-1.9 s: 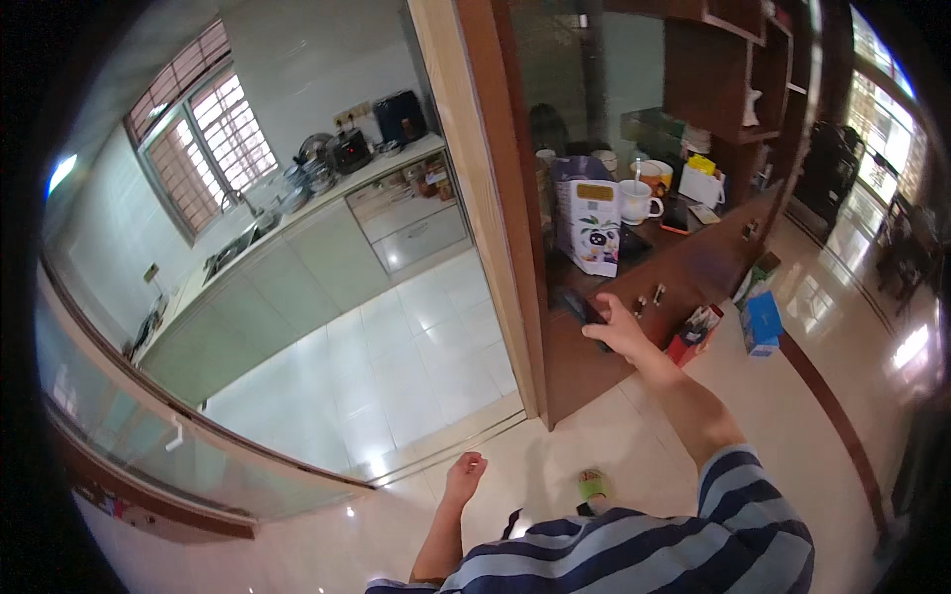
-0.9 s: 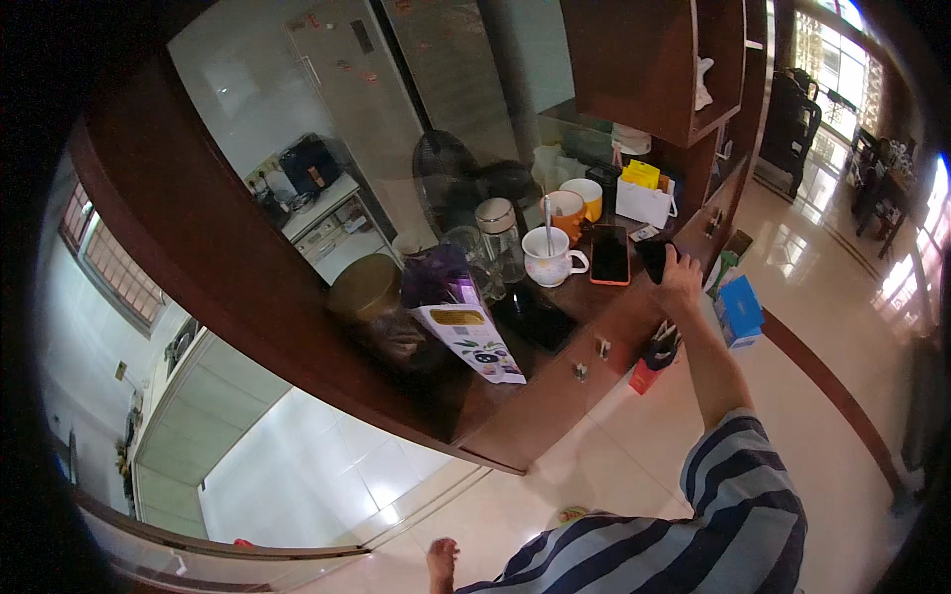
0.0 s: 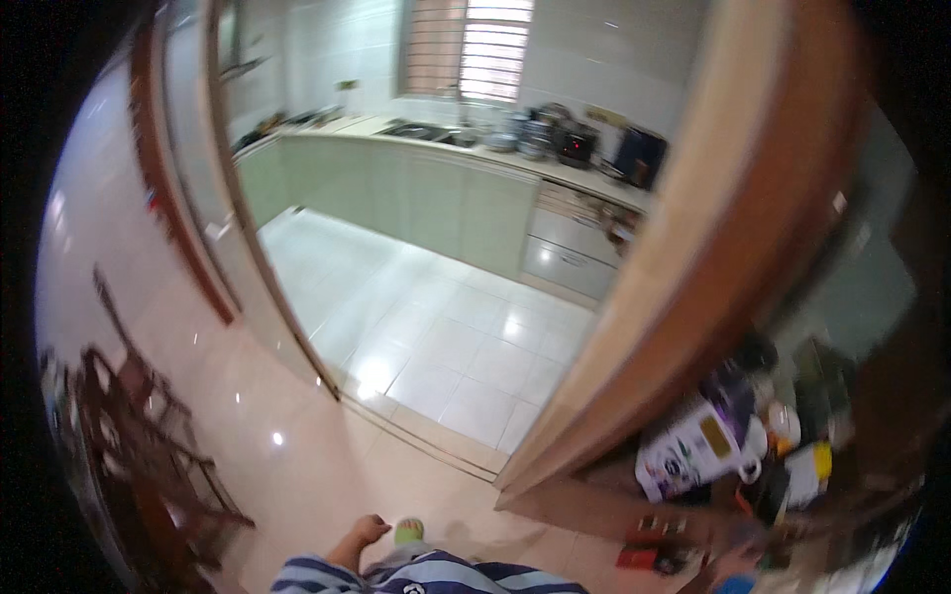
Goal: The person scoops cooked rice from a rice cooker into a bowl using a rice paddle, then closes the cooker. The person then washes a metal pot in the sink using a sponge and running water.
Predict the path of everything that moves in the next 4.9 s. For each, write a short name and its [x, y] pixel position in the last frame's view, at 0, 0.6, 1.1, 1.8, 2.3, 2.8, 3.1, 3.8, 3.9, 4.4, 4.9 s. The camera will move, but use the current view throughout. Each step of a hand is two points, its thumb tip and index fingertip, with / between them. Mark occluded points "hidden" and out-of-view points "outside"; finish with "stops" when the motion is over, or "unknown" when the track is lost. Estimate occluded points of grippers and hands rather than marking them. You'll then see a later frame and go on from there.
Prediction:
left hand: [391, 527]/[382, 529] [345, 483]/[337, 488] [353, 322]/[348, 328] [324, 302]/[323, 311] [328, 190]/[327, 192] [324, 215]/[321, 218] [332, 183]/[331, 188] [308, 221]/[307, 222] [306, 209]/[305, 208] [378, 129]/[373, 131] [437, 112]/[439, 112]
right hand: [760, 510]/[774, 508] [464, 379]/[466, 375] [453, 332]/[455, 336] [389, 206]/[391, 208] [421, 236]/[427, 241] [409, 203]/[412, 207] [410, 217]/[413, 221] [392, 202]/[396, 205] [387, 193]/[387, 194] [429, 131]/[428, 130] [461, 131]/[473, 125]

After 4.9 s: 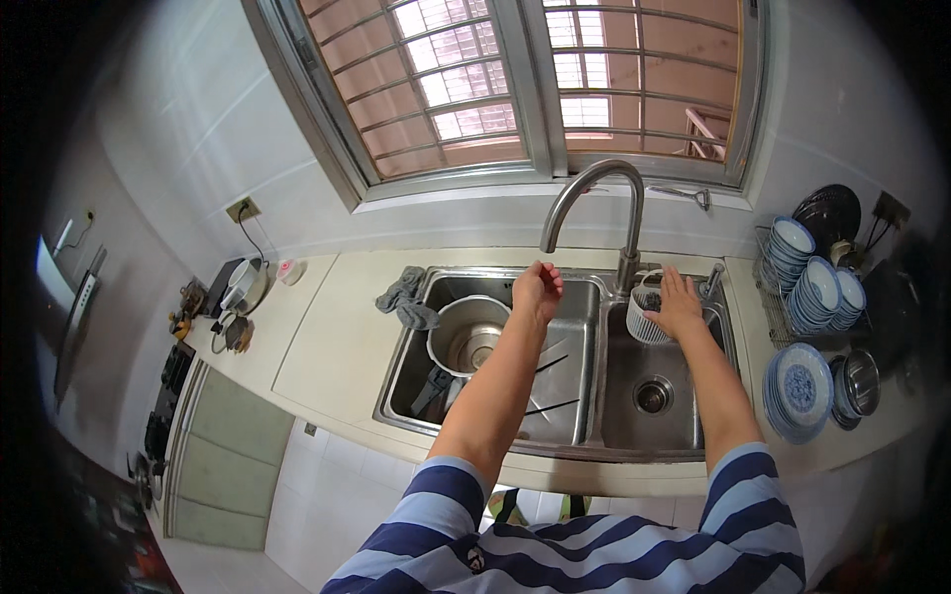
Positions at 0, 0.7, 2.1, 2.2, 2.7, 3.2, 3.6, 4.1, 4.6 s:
white ceramic bowl with pink pattern: [291, 272] [291, 272] [291, 272] [291, 272] [291, 272] [291, 272] [291, 272] [297, 273] [239, 334]
clear round lid with red rim: [287, 269] [287, 269] [287, 269] [287, 269] [287, 269] [287, 269] [287, 269] [291, 269] [236, 328]
left hand: [538, 263]/[548, 268] [563, 260]/[556, 273] [556, 307]/[549, 316] [541, 320]/[531, 312] [456, 387]/[450, 359] outside [353, 551]/[355, 556] [282, 517]/[294, 520] [228, 364]/[244, 359]
right hand: [644, 313]/[665, 276] [564, 258]/[538, 270] [662, 288]/[675, 281] [664, 289]/[675, 274] [543, 348]/[545, 321] [435, 311]/[443, 292] [340, 297]/[343, 275] [294, 283]/[302, 251] [244, 348]/[245, 317]

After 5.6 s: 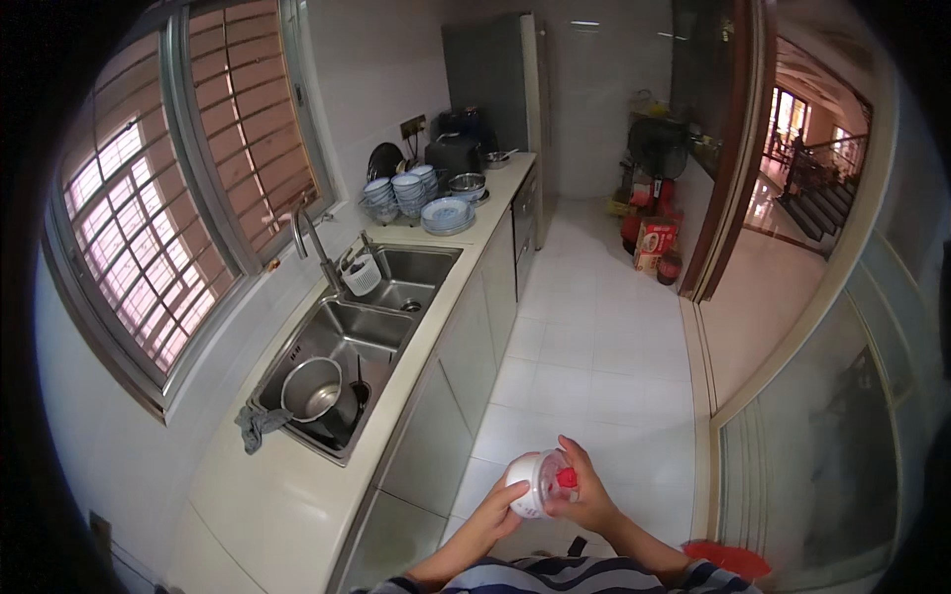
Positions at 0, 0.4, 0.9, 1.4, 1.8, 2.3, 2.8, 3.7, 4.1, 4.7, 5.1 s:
white ceramic bowl with pink pattern: [530, 486] [553, 359] [425, 222] [495, 200] [487, 193] [479, 181] [489, 191] [495, 189] [488, 185] [483, 185] [473, 188]
clear round lid with red rim: [560, 481] [576, 343] [617, 257] [568, 191] [503, 191] [491, 184] stops
dark gray rice cooker lid: [452, 143] [452, 143] [452, 143] [452, 143] [452, 143] [452, 143] [447, 157] [448, 106] [453, 113] stops
left hand: [518, 487]/[532, 463] [554, 366]/[550, 342] [437, 232]/[412, 225] [480, 202]/[483, 203] [478, 193]/[473, 194] [479, 179]/[466, 185] [495, 187]/[480, 192] [499, 186]/[481, 187] [493, 181]/[477, 183] [487, 174]/[470, 183] [479, 176]/[466, 190]
right hand: [539, 501]/[553, 446] [563, 391]/[562, 330] [616, 268]/[614, 264] [573, 195]/[563, 196] [499, 193]/[494, 194] [483, 165]/[479, 162] [444, 148]/[432, 144] [442, 95]/[437, 92] [447, 99]/[448, 98] [487, 119]/[486, 116] [510, 155]/[507, 153]

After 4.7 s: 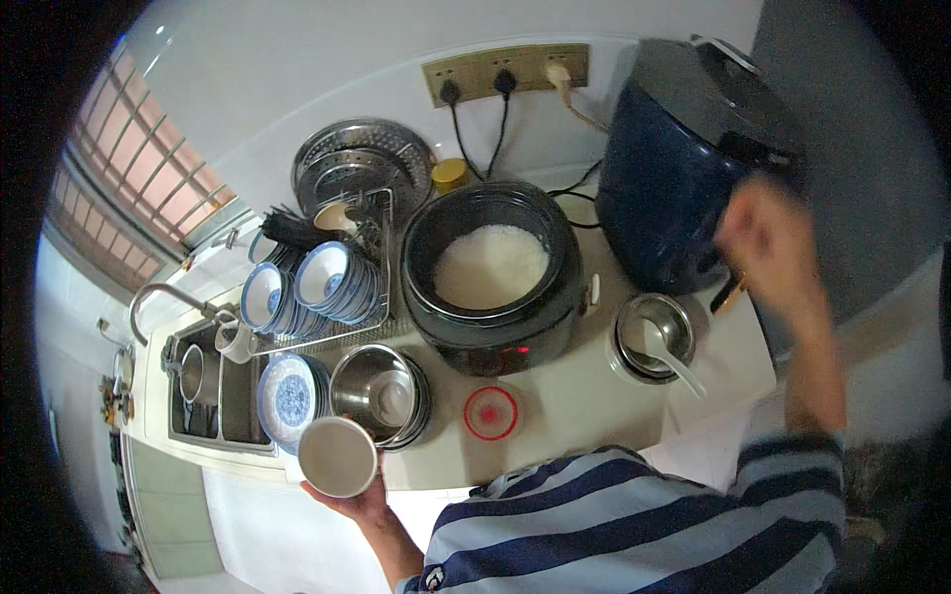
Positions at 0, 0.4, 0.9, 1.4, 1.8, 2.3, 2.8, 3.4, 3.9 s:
white ceramic bowl with pink pattern: [337, 457] [324, 436] [336, 465] [344, 474] [349, 469] [352, 466] [356, 463] [362, 453] [363, 473]
white plastic rice paddle: [669, 356] [670, 350] [489, 209] [502, 221] [498, 234] [487, 226] [521, 234] [495, 255] [467, 234]
left hand: [297, 480]/[313, 430] [295, 461]/[297, 432] [307, 494]/[312, 456] [313, 507]/[319, 469] [316, 500]/[324, 459] unknown
right hand: [721, 240]/[735, 220] [691, 367]/[700, 348] [523, 222]/[526, 217] [510, 199]/[506, 194] [523, 224]/[524, 220] [524, 223]/[526, 222] [527, 218]/[528, 213] [530, 261]/[530, 257] [504, 215]/[499, 214]

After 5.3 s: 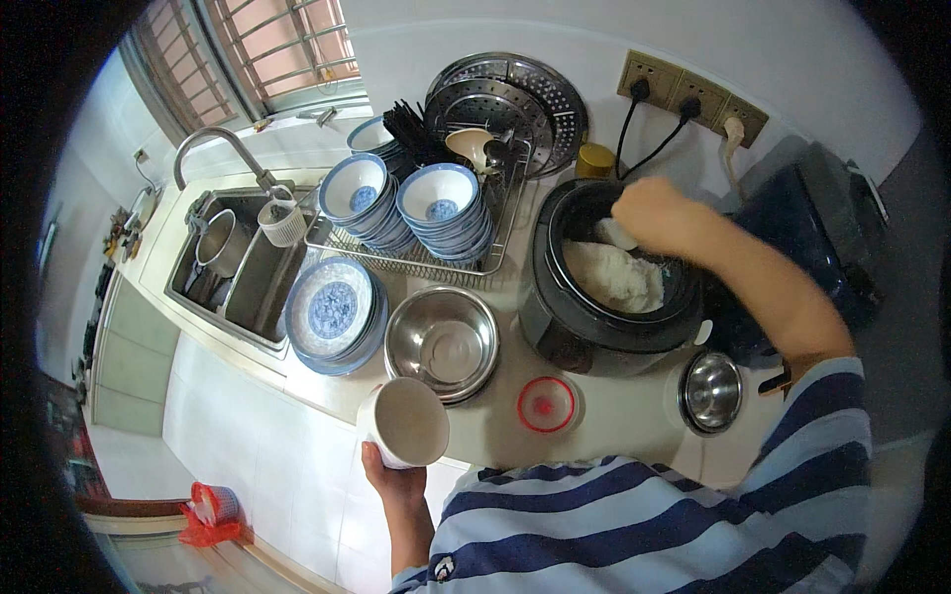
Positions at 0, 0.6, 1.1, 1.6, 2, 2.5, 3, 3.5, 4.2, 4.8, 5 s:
white ceramic bowl with pink pattern: [406, 423] [396, 426] [396, 422] [411, 413] [418, 406] [388, 424] [403, 420] [421, 399] [416, 428] [440, 410] [428, 419]
white plastic rice paddle: [617, 233] [668, 247] [658, 247] [645, 276] [629, 274] [611, 272] [592, 268] [597, 255] [590, 236] [617, 236] [600, 229]
left hand: [355, 444]/[380, 400] [344, 447]/[370, 405] [343, 445]/[369, 398] [355, 430]/[384, 390] [361, 420]/[392, 382] [333, 448]/[357, 401] [346, 442]/[370, 397] [360, 419]/[390, 373] [360, 448]/[384, 406] [381, 428]/[411, 380] [372, 436]/[400, 390]
right hand: [646, 227]/[643, 222] [649, 227]/[632, 217] [619, 226]/[606, 221] [660, 240]/[669, 232] [615, 283]/[606, 278] [627, 251]/[633, 247] [618, 263]/[601, 256] [625, 244]/[615, 237] [633, 248]/[628, 243] [654, 246]/[651, 241] [642, 241]/[632, 235]

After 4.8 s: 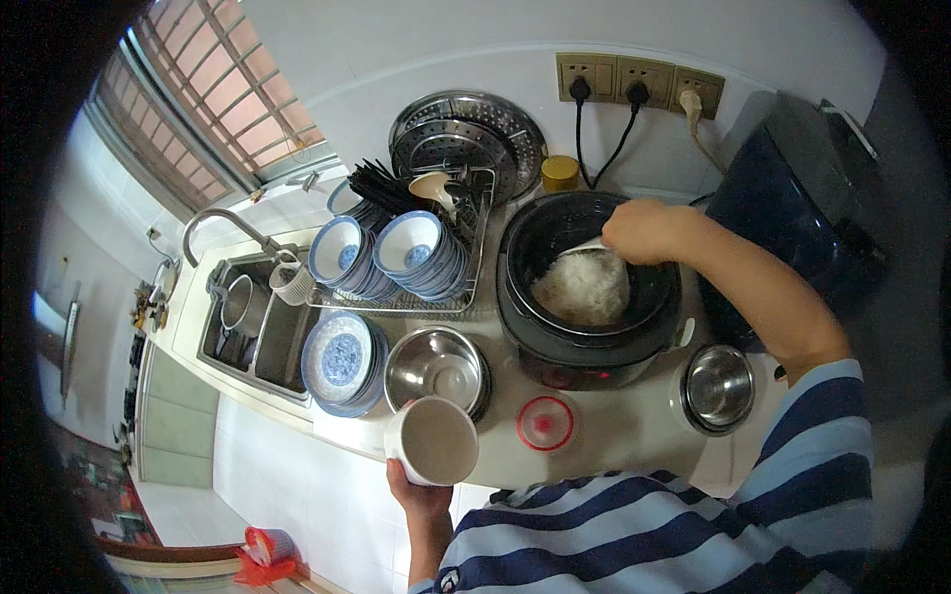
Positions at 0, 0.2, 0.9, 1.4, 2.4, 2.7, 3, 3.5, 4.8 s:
white ceramic bowl with pink pattern: [434, 441] [426, 450] [433, 465] [430, 460] [441, 455] [442, 446] [442, 446] hidden [435, 456]
white plastic rice paddle: [585, 248] [561, 247] [560, 240] [558, 287] [575, 308] [571, 295] [616, 307] [602, 294] [580, 277]
left hand: [380, 461]/[407, 416] [374, 469]/[400, 426] [379, 484]/[404, 440] [379, 482]/[402, 437] [386, 476]/[412, 430] [388, 467]/[414, 422] [387, 464]/[415, 421] unknown
right hand: [624, 251]/[623, 245] [605, 250]/[596, 245] [603, 252]/[600, 242] [590, 266]/[577, 264] [597, 294]/[594, 291] [607, 272]/[602, 264] [643, 285]/[640, 277] [630, 259]/[630, 246] [606, 258]/[605, 251]

